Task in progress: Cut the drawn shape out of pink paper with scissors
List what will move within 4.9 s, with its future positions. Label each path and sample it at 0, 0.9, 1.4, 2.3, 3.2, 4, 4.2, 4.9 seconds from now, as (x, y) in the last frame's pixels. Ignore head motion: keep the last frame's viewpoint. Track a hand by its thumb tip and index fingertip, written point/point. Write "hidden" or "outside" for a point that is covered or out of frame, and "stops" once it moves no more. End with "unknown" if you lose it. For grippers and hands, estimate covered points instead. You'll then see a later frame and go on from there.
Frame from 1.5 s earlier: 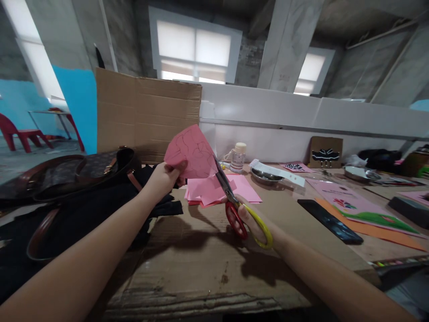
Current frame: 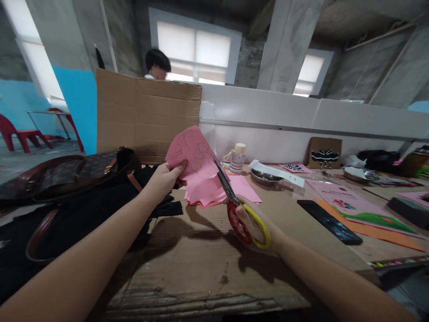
pink paper with drawn outline: (194, 157) (196, 159) (199, 163) (201, 164) (198, 164) (204, 169) stops
left hand: (191, 161)/(187, 170) (195, 165)/(190, 176) (198, 169)/(190, 180) (197, 170)/(190, 178) (193, 164)/(188, 175) (200, 172)/(194, 183) (200, 174)/(194, 185) (195, 164)/(187, 177)
right hand: (236, 207)/(227, 209) (241, 206)/(229, 212) (240, 205)/(233, 216) (239, 204)/(233, 213) (238, 207)/(230, 213) (242, 204)/(228, 212) stops

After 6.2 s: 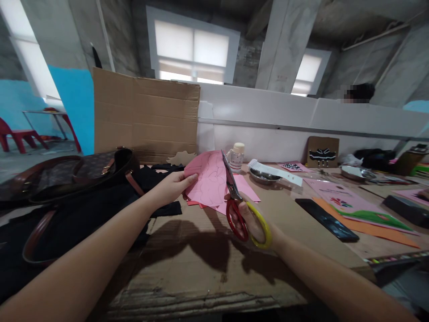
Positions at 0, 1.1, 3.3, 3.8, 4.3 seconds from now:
pink paper with drawn outline: (206, 178) (209, 185) (201, 172) (203, 174) (218, 195)
scissors with red and yellow handles: (235, 197) (236, 196) (254, 197) hidden hidden
left hand: (200, 176)/(200, 185) (204, 183)/(199, 192) (197, 175)/(195, 174) (195, 171)/(196, 169) (211, 185)/(210, 185)
right hand: (239, 203)/(226, 205) (242, 197)/(235, 216) unknown

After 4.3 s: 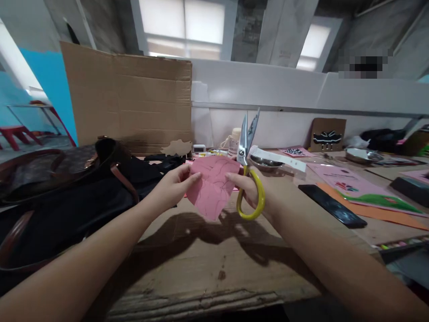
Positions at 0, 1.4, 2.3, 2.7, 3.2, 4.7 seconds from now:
pink paper with drawn outline: (212, 185) (192, 151) (193, 151) (195, 153) (195, 154) (191, 150)
left hand: (204, 174)/(204, 174) (187, 152)/(187, 158) (191, 153)/(191, 155) (194, 155)/(195, 158) (195, 157)/(194, 159) (188, 151)/(188, 155)

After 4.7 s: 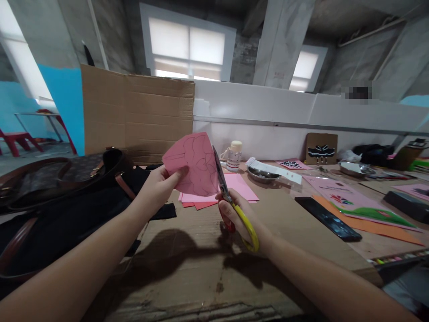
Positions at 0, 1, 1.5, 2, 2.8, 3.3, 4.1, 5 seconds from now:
pink paper with drawn outline: (194, 164) (191, 164) (190, 164) (189, 164) (188, 167) (193, 172) (199, 173) (199, 173)
left hand: (191, 165)/(191, 168) (186, 163)/(188, 163) (186, 162)/(186, 163) (183, 162)/(185, 162) (176, 157)/(180, 159) (187, 166)/(185, 167) (188, 166)/(189, 169) (189, 168)/(188, 170)

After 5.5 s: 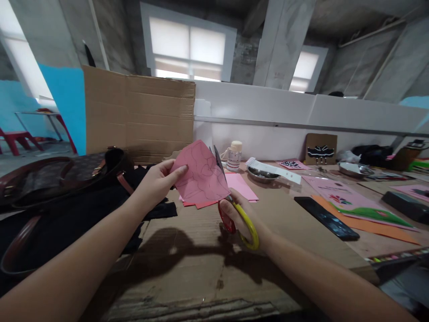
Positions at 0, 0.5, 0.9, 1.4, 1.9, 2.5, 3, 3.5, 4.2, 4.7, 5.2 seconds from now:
pink paper with drawn outline: (200, 174) (199, 173) (199, 173) (198, 172) (196, 172) (194, 173) (193, 173) (190, 173) (195, 176) stops
left hand: (190, 167)/(190, 170) (190, 167)/(189, 171) (189, 166)/(188, 170) (188, 165)/(187, 169) (187, 165)/(185, 168) (185, 164)/(182, 169) (184, 163)/(181, 169) (181, 162)/(180, 165) (186, 166)/(185, 167) stops
right hand: (218, 200)/(223, 206) (218, 200)/(224, 207) (219, 200)/(224, 206) (218, 201)/(222, 205) (218, 201)/(221, 206) (217, 202)/(221, 206) (217, 203)/(219, 205) (214, 204)/(216, 204) (218, 202)/(217, 201) stops

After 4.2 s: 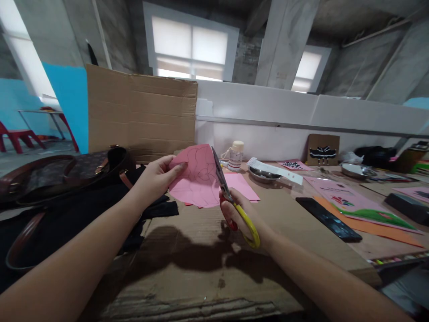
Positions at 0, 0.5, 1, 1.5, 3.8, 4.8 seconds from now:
pink paper with drawn outline: (197, 175) (197, 177) (196, 175) (197, 175) (202, 171) (201, 160)
left hand: (189, 165)/(187, 166) (190, 166)/(189, 167) (189, 165)/(188, 165) (190, 166)/(188, 167) (197, 168)/(201, 171) (201, 172)/(194, 178)

